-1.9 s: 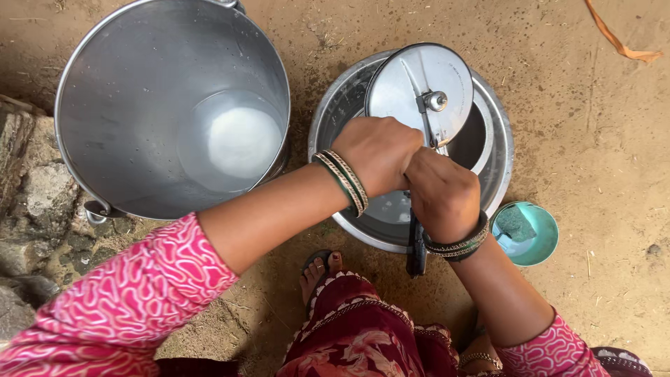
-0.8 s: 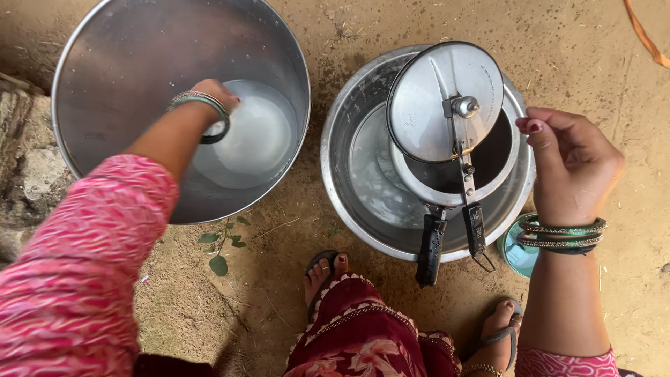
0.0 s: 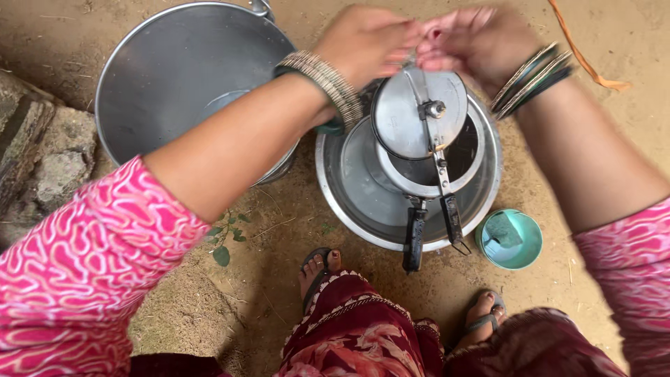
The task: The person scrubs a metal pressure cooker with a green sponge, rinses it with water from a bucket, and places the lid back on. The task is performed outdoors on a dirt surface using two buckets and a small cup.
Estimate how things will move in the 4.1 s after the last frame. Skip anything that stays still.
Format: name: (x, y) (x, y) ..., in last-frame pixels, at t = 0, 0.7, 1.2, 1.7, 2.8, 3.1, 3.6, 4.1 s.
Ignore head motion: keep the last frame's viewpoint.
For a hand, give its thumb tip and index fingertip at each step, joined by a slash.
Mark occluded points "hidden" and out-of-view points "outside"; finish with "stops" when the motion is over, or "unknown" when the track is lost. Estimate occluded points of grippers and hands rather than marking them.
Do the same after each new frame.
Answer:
left hand: (416, 29)/(417, 47) (366, 108)/(376, 101) (256, 107)/(261, 118) (270, 88)/(271, 99) (311, 152)/(285, 112) (316, 139)/(292, 112) (316, 126)/(289, 116) (315, 124)/(289, 118)
right hand: (438, 36)/(427, 33) (486, 52)/(474, 48) (498, 92)/(493, 81) (474, 110)/(466, 106) (450, 165)/(451, 159) (444, 176)/(445, 173) (438, 152)/(442, 153) (434, 148)/(445, 130)

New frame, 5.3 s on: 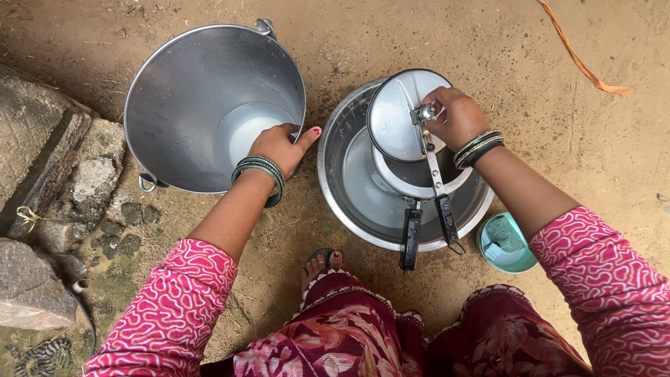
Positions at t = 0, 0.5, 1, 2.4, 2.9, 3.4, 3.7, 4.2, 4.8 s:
left hand: (319, 131)/(295, 131) (318, 130)/(294, 131) (319, 130)/(296, 132) (319, 127)/(295, 132) (319, 128)/(295, 132) (321, 127)/(298, 131) (312, 118)/(300, 136) (273, 128)/(280, 138) (277, 129)/(271, 141)
right hand: (427, 126)/(427, 106) (431, 128)/(417, 112) (440, 132)/(419, 114) (438, 149)/(421, 118) (429, 131)/(421, 113) (427, 130)/(421, 106) (431, 128)/(431, 98) (429, 113)/(431, 96) (444, 78)/(439, 76)

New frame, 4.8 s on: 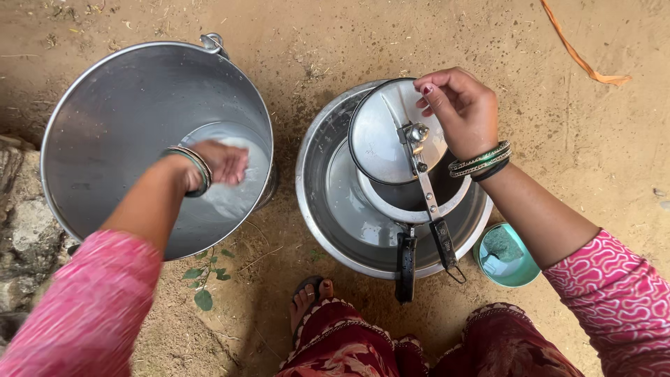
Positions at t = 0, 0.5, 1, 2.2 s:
left hand: (240, 146)/(235, 161) (420, 108)/(451, 67) (333, 192)/(343, 186) (415, 196)/(405, 181)
right hand: (425, 88)/(420, 86) (393, 119)/(381, 108) (480, 106)/(459, 111) (491, 169)/(492, 150)

